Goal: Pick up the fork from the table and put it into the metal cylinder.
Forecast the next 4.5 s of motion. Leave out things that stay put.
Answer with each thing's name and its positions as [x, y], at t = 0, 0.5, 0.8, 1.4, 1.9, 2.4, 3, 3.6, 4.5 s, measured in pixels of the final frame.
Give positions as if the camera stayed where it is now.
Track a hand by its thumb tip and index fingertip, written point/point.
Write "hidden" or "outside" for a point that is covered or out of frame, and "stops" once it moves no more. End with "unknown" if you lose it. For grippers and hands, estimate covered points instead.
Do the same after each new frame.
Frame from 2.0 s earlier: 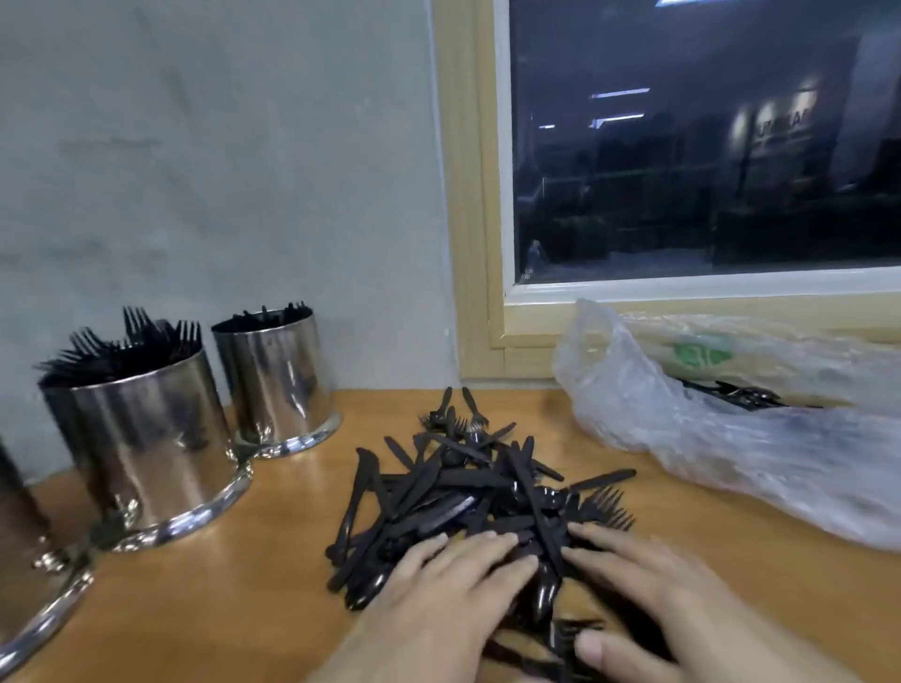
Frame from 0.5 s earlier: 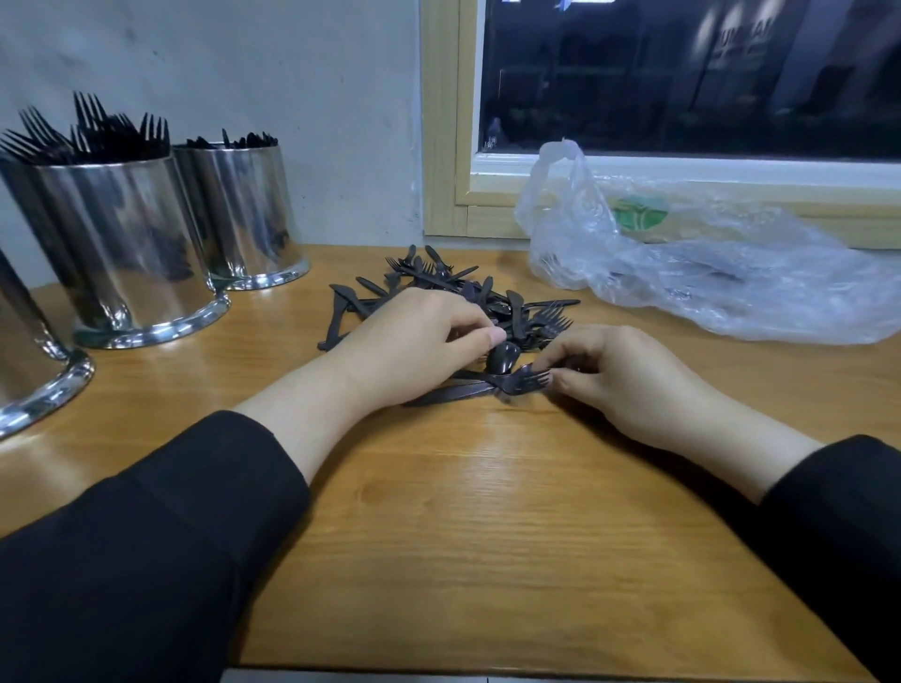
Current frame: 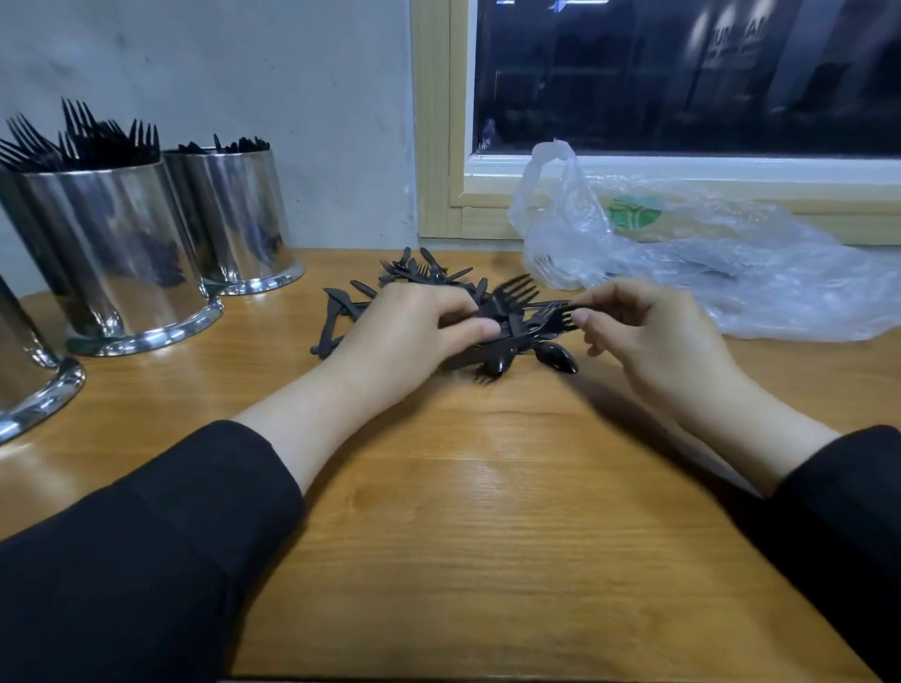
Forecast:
bunch of black plastic forks: [514, 327] [533, 288] [474, 257] [463, 242] [503, 273] [478, 254] [449, 231] [490, 260] [410, 222]
left hand: [497, 323]/[476, 341] [527, 285]/[515, 336] [476, 273]/[481, 301] [449, 255]/[469, 280] [484, 282]/[504, 287] [462, 264]/[489, 286] [434, 240]/[458, 265] [466, 263]/[466, 311] [395, 230]/[403, 264]
right hand: [574, 311]/[572, 314] [581, 262]/[590, 265] [556, 301]/[570, 307] [578, 268]/[575, 267] [562, 243]/[569, 230] [556, 282]/[560, 283] [543, 285]/[553, 298] [524, 232]/[527, 241] [462, 329]/[491, 343]

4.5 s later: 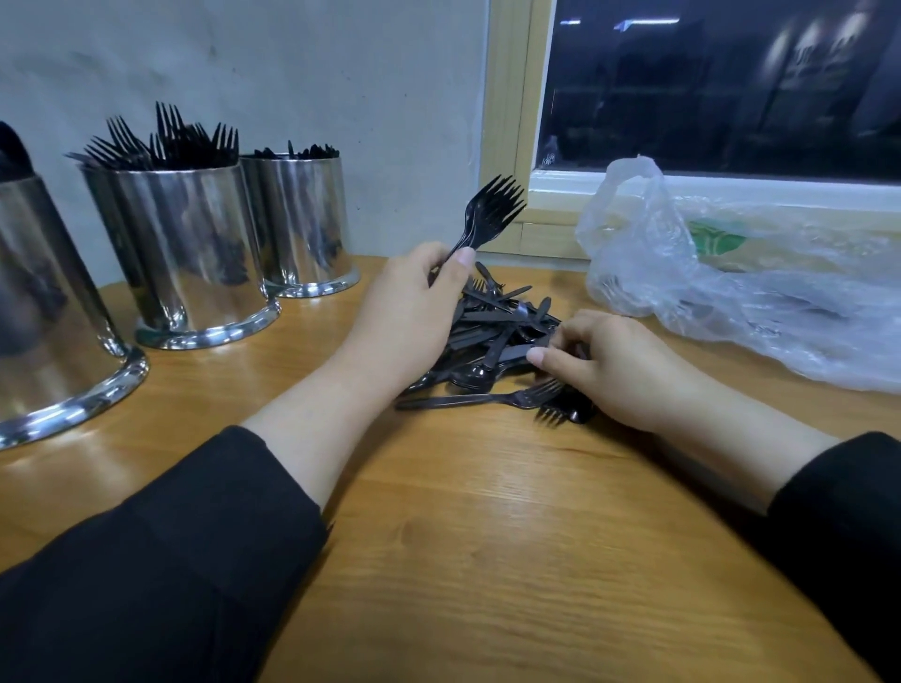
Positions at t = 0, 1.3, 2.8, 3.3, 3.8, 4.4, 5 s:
bunch of black plastic forks: [472, 235] [510, 269] [528, 263] [507, 270] [486, 252] [481, 247] [500, 258]
bunch of black plastic spoons: hidden hidden [568, 442] [568, 442] [547, 436] [602, 373] [585, 305]
left hand: [465, 244]/[469, 279] [517, 297]/[482, 326] [526, 288]/[530, 317] [515, 295]/[504, 321] [504, 279]/[492, 308] [499, 272]/[483, 301] [533, 288]/[525, 328]
right hand: [525, 353]/[555, 371] [587, 334]/[629, 362] [614, 262]/[610, 264] [586, 316]/[602, 295] [551, 450]/[569, 433] [576, 348]/[592, 352] [578, 296]/[593, 300]

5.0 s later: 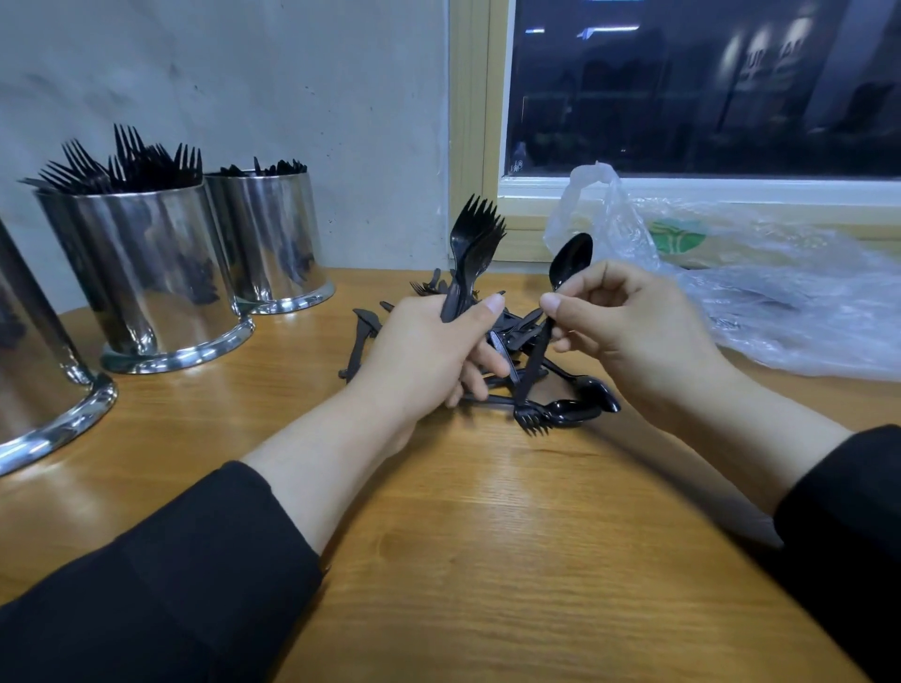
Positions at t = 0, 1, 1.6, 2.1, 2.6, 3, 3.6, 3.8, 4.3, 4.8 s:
bunch of black plastic forks: [466, 268] [450, 256] [497, 288] [447, 264] [447, 260] [445, 257] [494, 284] [500, 290] [497, 302] [401, 235]
bunch of black plastic spoons: [550, 310] [491, 272] [543, 329] [490, 275] [490, 268] [490, 262] [546, 312] [548, 320] [539, 317] [449, 243]
left hand: [500, 295]/[494, 335] [465, 292]/[468, 316] [518, 333]/[508, 361] [464, 300]/[471, 316] [464, 295]/[471, 314] [463, 294]/[470, 314] [517, 331]/[515, 353] [522, 339]/[520, 361] [516, 356]/[513, 375] [433, 280]/[436, 290]
right hand: [543, 301]/[558, 304] [572, 374]/[572, 378] [575, 299]/[568, 291] [570, 407]/[568, 360] [594, 345]/[584, 346] [622, 250]/[619, 235] [580, 268]/[580, 236] [576, 270]/[573, 272] [581, 257]/[587, 278] [525, 431]/[525, 416]

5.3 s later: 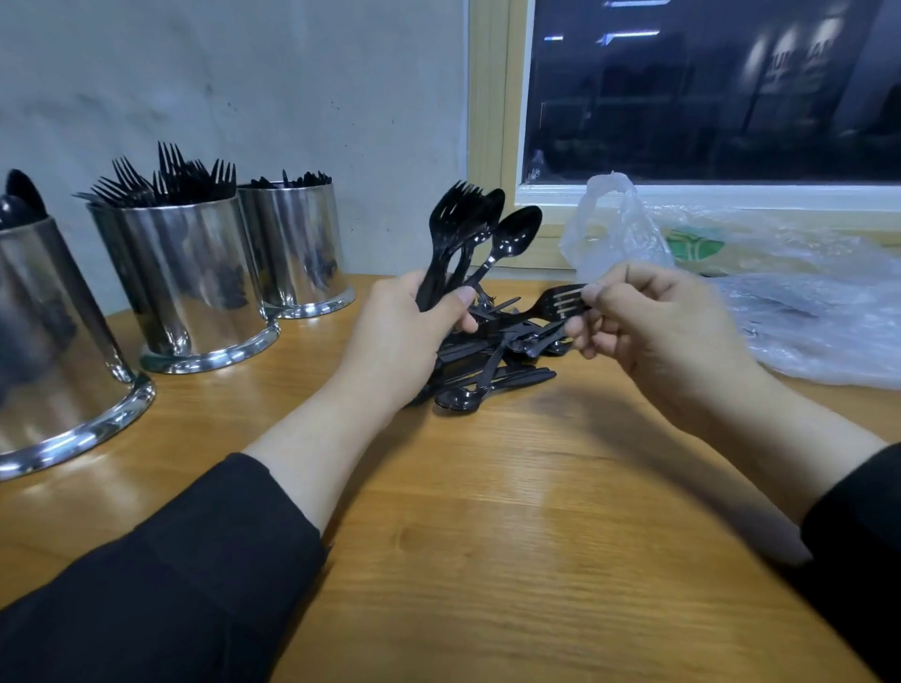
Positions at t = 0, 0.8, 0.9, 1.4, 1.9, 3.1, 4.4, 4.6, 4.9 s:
bunch of black plastic forks: [442, 251] [477, 279] [482, 288] [506, 317] [398, 258] [298, 277] [334, 293] [299, 291] [282, 296]
bunch of black plastic spoons: [487, 248] [528, 296] [535, 304] [553, 321] [550, 310] [366, 272] [383, 296] [348, 291] [330, 295]
left hand: [464, 285]/[470, 307] [504, 325]/[502, 340] [509, 332]/[517, 351] [527, 331]/[551, 370] [447, 276]/[421, 328] [335, 312]/[349, 323] [377, 332]/[382, 348] [337, 329]/[349, 347] [319, 332]/[331, 353]
right hand: [584, 290]/[595, 307] [584, 262]/[583, 277] [578, 273]/[574, 316] [583, 272]/[588, 316] [595, 270]/[587, 305] [449, 387]/[440, 386] [407, 266]/[416, 289] [398, 361]/[392, 339] [423, 401]/[385, 377]

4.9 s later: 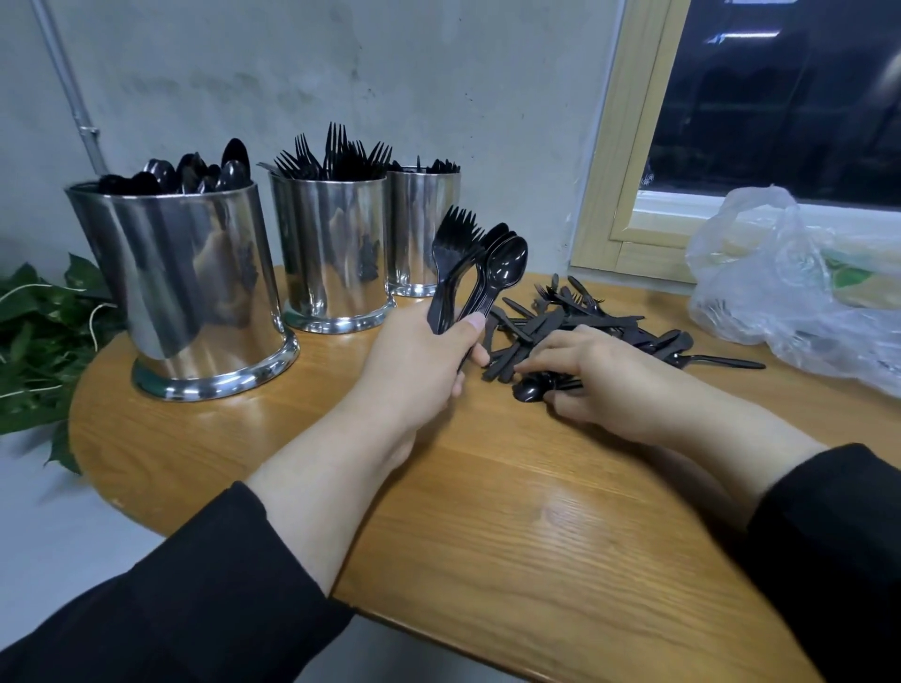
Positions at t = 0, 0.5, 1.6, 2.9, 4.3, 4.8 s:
bunch of black plastic forks: [448, 275] [445, 274] [471, 285] [281, 211] [307, 198] [373, 137]
bunch of black plastic spoons: [491, 279] [493, 279] [528, 290] [426, 231] [199, 179] [199, 179]
left hand: [475, 312]/[482, 333] [470, 311]/[478, 338] [497, 318]/[503, 329] [329, 241]/[362, 264] [322, 224]/[308, 267] [331, 163]/[344, 182]
right hand: [546, 392]/[511, 363] [539, 395]/[507, 366] [582, 258]/[581, 264] [399, 132]/[393, 128] [285, 150]/[293, 172] [377, 107]/[371, 103]

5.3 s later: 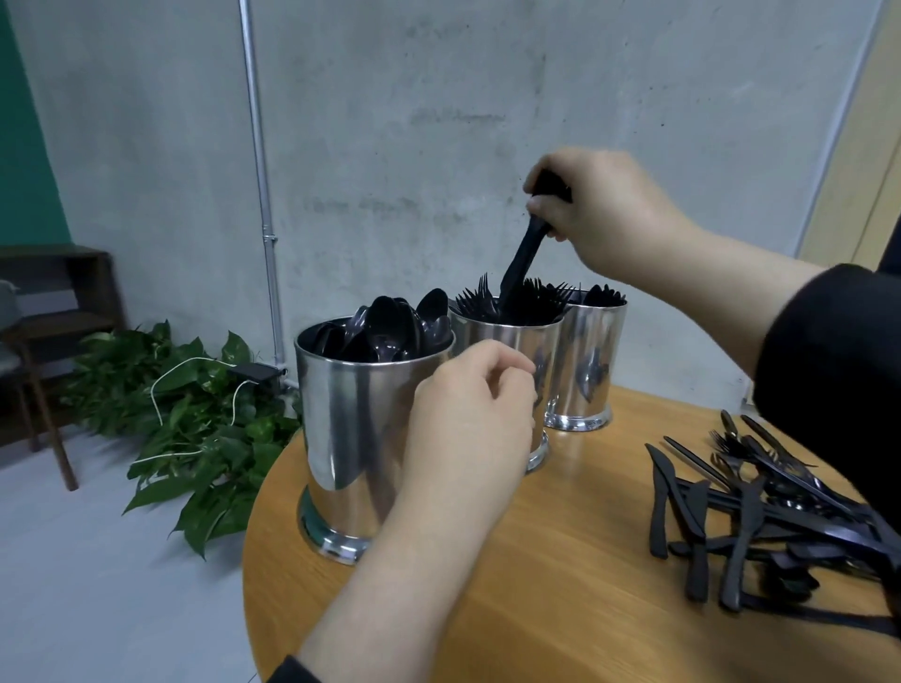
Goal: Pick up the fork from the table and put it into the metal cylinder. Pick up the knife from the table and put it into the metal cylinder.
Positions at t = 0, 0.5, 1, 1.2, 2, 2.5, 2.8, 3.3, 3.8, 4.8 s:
bunch of black plastic forks: [529, 244] [497, 298] [464, 297] stops
black plastic knife: [659, 507] [659, 507] [659, 507] [659, 507] [741, 509] [743, 522] [741, 519] [694, 500] [710, 407] [760, 420]
black plastic knife: hidden hidden hidden hidden [878, 560] [861, 574] [861, 574] [851, 564] [870, 544] [823, 439]
left hand: [512, 377]/[548, 361] [508, 390]/[546, 387] [542, 404]/[585, 399] [623, 448]/[656, 457] [772, 535]/[736, 506] [771, 553]/[741, 520] [749, 539]/[745, 519] [705, 488]/[709, 476] [718, 418]/[709, 454] [779, 454]/[756, 492]
right hand: [536, 197]/[531, 192] [487, 272]/[472, 267] [629, 281]/[595, 271] [787, 492]/[739, 463] outside outside/[872, 559] outside/[871, 553] outside/[871, 547] outside outside/[899, 580]

